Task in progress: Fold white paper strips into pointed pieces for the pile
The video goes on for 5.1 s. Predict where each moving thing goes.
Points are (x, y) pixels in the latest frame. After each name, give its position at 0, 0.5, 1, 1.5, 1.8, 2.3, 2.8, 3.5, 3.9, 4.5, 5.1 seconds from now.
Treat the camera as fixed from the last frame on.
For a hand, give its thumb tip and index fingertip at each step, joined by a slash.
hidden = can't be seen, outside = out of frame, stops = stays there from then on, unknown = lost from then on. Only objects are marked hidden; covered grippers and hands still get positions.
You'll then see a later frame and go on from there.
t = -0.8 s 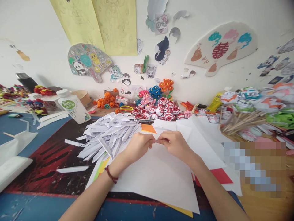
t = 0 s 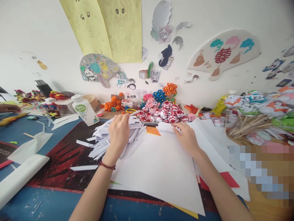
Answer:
white paper strip: (167, 128) (167, 128) (167, 128) (167, 128) (168, 128) (163, 127) (161, 129) (161, 131) (159, 133) (154, 132) (155, 134)
left hand: (127, 121)/(132, 118) (150, 133)/(151, 134) (152, 140)/(153, 144) (153, 141)/(153, 145) (153, 142)/(153, 146) (159, 137)/(159, 130) (161, 134)/(164, 134) (162, 139)/(163, 129) (153, 133)/(156, 129) (153, 127)/(158, 133) (151, 133)/(153, 128)
right hand: (175, 128)/(172, 126) (171, 131)/(169, 128) (176, 128)/(173, 130) (173, 132)/(172, 133) (175, 130)/(173, 132) (172, 129)/(169, 131) (161, 138)/(159, 136) (162, 134)/(159, 134) (168, 128)/(167, 130) (163, 131)/(160, 132) (158, 138)/(158, 143)

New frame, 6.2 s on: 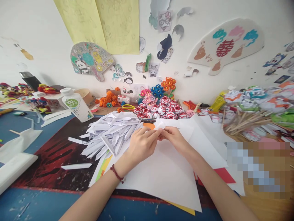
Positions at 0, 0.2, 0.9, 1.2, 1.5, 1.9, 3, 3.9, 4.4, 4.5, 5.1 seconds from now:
white paper strip: (159, 126) (159, 127) (157, 133) (157, 133) (155, 140) (154, 140) (155, 139) (156, 142) (156, 143) (157, 144) (155, 148)
left hand: (156, 137)/(162, 131) (153, 128)/(155, 127) (158, 132)/(154, 133) (157, 132)/(153, 134) (156, 129)/(157, 132) (156, 130)/(156, 131) (156, 129)/(156, 131) (156, 129)/(157, 133) (156, 130)/(156, 133) stops
right hand: (160, 129)/(158, 135) (160, 128)/(157, 134) (158, 132)/(154, 132) (159, 131)/(156, 135) (156, 135)/(155, 140) (156, 135)/(154, 140) (159, 132)/(159, 133) (160, 131)/(159, 134) (160, 132)/(158, 134) (160, 132)/(158, 134) (159, 134)/(158, 138)

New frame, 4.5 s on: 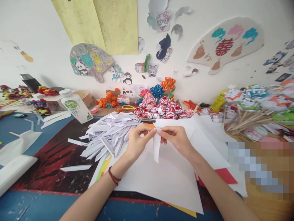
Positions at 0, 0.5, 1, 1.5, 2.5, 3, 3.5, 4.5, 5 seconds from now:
white paper strip: (157, 145) (155, 149) (154, 146) (156, 142) (166, 127) (157, 135) (154, 137) (157, 139) (157, 141)
left hand: (156, 130)/(155, 134) (157, 132)/(156, 135) (156, 130)/(156, 137) (159, 132)/(155, 140) (159, 132)/(158, 144) (155, 130)/(154, 130) (148, 127)/(148, 128) (153, 128)/(153, 130) (152, 129)/(151, 131)
right hand: (160, 132)/(158, 134) (158, 134)/(158, 138) (158, 132)/(157, 137) (162, 128)/(161, 132) (170, 122)/(162, 123) (157, 137)/(157, 135) (154, 138)/(150, 134) (156, 136)/(154, 137) (155, 137)/(152, 137)

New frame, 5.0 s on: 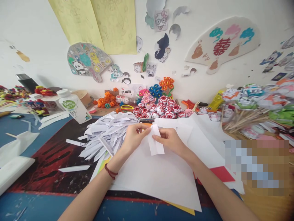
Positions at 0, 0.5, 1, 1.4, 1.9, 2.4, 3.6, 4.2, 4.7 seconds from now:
white paper strip: (155, 141) (158, 143) (158, 145) (158, 144) (160, 143) (166, 134) (164, 123) (159, 121) (155, 121)
left hand: (151, 128)/(150, 131) (152, 129)/(152, 131) (152, 127)/(153, 132) (153, 130)/(152, 134) (154, 130)/(153, 135) (153, 129)/(154, 133) (153, 127)/(151, 130) (152, 137)/(157, 135) (154, 133)/(154, 132)
right hand: (154, 136)/(151, 136) (155, 135)/(152, 137) (154, 137)/(153, 139) (155, 135)/(153, 138) (156, 133)/(157, 138) (163, 127)/(163, 132) (158, 129)/(157, 132) (160, 128)/(163, 134) (158, 131)/(159, 135)

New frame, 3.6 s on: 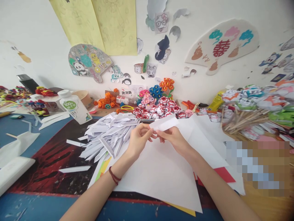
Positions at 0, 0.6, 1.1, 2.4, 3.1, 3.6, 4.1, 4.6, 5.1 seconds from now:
white paper strip: (164, 123) (160, 121) (156, 122) (160, 121) (161, 124) (163, 122) stops
left hand: (154, 128)/(151, 131) (153, 138)/(157, 136) (154, 133)/(155, 133) (157, 131)/(152, 138) (155, 130)/(154, 136) (155, 131)/(156, 135) (158, 132)/(156, 139) stops
right hand: (158, 130)/(157, 132) (161, 129)/(163, 134) (159, 131)/(160, 136) (159, 133)/(156, 133) (159, 134)/(158, 135) (160, 132)/(159, 133) stops

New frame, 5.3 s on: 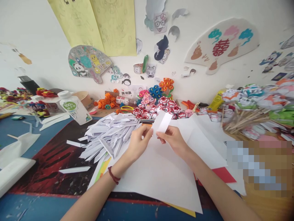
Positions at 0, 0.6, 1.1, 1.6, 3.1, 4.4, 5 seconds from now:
white paper strip: (162, 123) (162, 129) (157, 141) (157, 140) (157, 143) stops
right hand: (158, 132)/(156, 133) (158, 130)/(157, 132) (154, 134)/(152, 137) (155, 134)/(157, 140) (153, 138)/(158, 145) (155, 137)/(155, 143) (155, 137)/(154, 143)

